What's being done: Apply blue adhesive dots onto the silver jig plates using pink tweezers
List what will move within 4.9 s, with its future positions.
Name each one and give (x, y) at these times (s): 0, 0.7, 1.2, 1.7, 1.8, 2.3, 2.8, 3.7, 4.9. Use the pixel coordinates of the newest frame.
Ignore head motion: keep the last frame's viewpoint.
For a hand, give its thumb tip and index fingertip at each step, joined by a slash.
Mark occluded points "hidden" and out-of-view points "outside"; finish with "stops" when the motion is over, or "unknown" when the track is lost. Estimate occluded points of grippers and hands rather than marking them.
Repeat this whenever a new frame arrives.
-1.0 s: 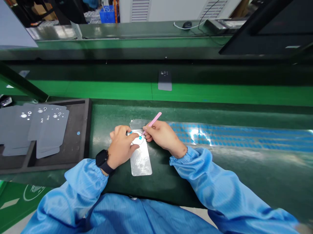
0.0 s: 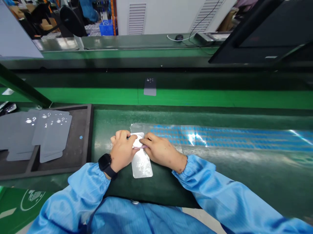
pink tweezers: (142, 147) (143, 140) (125, 84) (128, 78) (128, 76) (148, 147) (162, 135) (155, 141) (157, 134)
silver jig plate: (141, 156) (137, 158) (106, 106) (81, 89) stops
silver jig plate: (150, 86) (150, 86) (136, 83) (130, 82) (129, 82) (131, 155) (132, 157) (132, 157) (136, 157)
blue adhesive dot: hidden hidden (108, 124) (113, 122) (112, 122) (126, 133) (138, 147) (137, 148) (140, 142)
left hand: (138, 148)/(137, 139) (137, 147)/(131, 134) (117, 129)/(109, 122) (111, 126)/(106, 122) (109, 126)/(105, 122) (127, 136)/(118, 124) (134, 149)/(137, 131) (133, 150)/(141, 133) (138, 157)/(138, 143)
right hand: (147, 145)/(141, 142) (143, 145)/(140, 135) (123, 96)/(124, 92) unknown

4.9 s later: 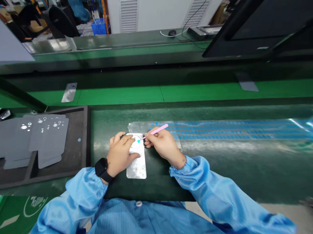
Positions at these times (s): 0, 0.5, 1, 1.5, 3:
pink tweezers: (155, 131) (156, 135) (157, 136) (157, 137) (139, 152)
right hand: (142, 133)/(146, 136) (144, 135)/(148, 140) (145, 135)/(149, 141) (144, 136)/(149, 142) (144, 147)/(138, 146)

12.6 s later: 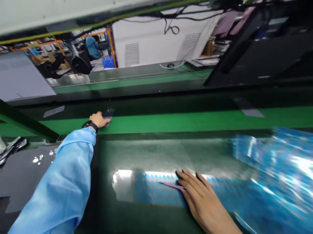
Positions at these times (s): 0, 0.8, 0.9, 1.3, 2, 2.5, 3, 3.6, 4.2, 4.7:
pink tweezers: (173, 187) (194, 176) (216, 171) (171, 168) (158, 164) (157, 164) (158, 166) (147, 166) stops
silver jig plate: (108, 116) (111, 125) (117, 143) (129, 204) (134, 207) (132, 208) (134, 211) stops
clear strip of blue adhesive dots: (181, 189) (189, 186) (198, 184) stops
blue adhesive dot: hidden hidden hidden hidden hidden (148, 181) (147, 187) (135, 187) stops
left hand: (109, 120)/(101, 115) (101, 125)/(105, 121) (106, 147)/(109, 141) (121, 205)/(125, 196) (132, 194)/(133, 182) (133, 196)/(135, 185) (133, 197)/(134, 182) (135, 198)/(132, 188) (134, 198)/(132, 189) (135, 196)/(135, 186)
right hand: (183, 189)/(175, 182) (200, 179)/(189, 173) (208, 182)/(195, 174) (156, 174)/(155, 171) (148, 166)/(151, 170) (147, 167)/(152, 169) (147, 168)/(154, 173) (139, 168)/(141, 174) stops

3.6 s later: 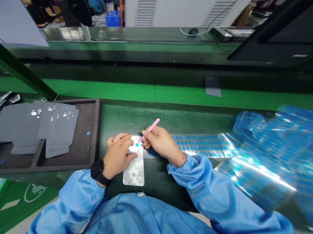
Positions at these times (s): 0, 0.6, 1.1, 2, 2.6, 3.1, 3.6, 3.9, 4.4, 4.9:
pink tweezers: (150, 130) (150, 130) (149, 130) (136, 155) (143, 121) (140, 86) (176, 124) (160, 141) stops
silver jig plate: (134, 161) (134, 161) (135, 161) (135, 164) (128, 156) (99, 79) stops
silver jig plate: (62, 129) (62, 129) (62, 129) (62, 129) (62, 129) (64, 127) (109, 137) (124, 150) (126, 155) (126, 157)
left hand: (134, 155)/(133, 147) (133, 155)/(133, 148) (134, 154)/(136, 146) (136, 154)/(133, 146) (131, 148)/(130, 139) (71, 134)/(58, 128) (98, 161)/(109, 155) (132, 174)/(137, 162) (133, 159)/(133, 146) (135, 162)/(133, 148)
right hand: (142, 132)/(143, 137) (141, 132)/(143, 136) (141, 133)/(142, 136) (143, 152)/(136, 150) (132, 128)/(130, 127) (127, 97)/(130, 93) (164, 120)/(161, 125) (149, 143)/(150, 146) (151, 142)/(152, 144) (148, 142)/(152, 147)

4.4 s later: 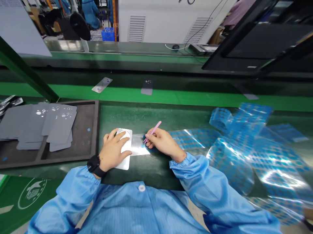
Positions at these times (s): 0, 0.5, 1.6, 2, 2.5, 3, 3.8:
pink tweezers: (153, 132) (151, 132) (137, 125) (136, 126) (136, 125) (141, 129) (130, 137)
silver jig plate: (123, 149) (124, 150) (126, 154) stops
blue adhesive dot: hidden (143, 146) (129, 139) (128, 140) (128, 140) (129, 140) hidden
right hand: (144, 135)/(145, 137) (142, 135)/(146, 140) (130, 129)/(131, 134) (129, 129)/(131, 134) (129, 129)/(131, 134) (136, 131)/(133, 133) (131, 141)/(129, 136)

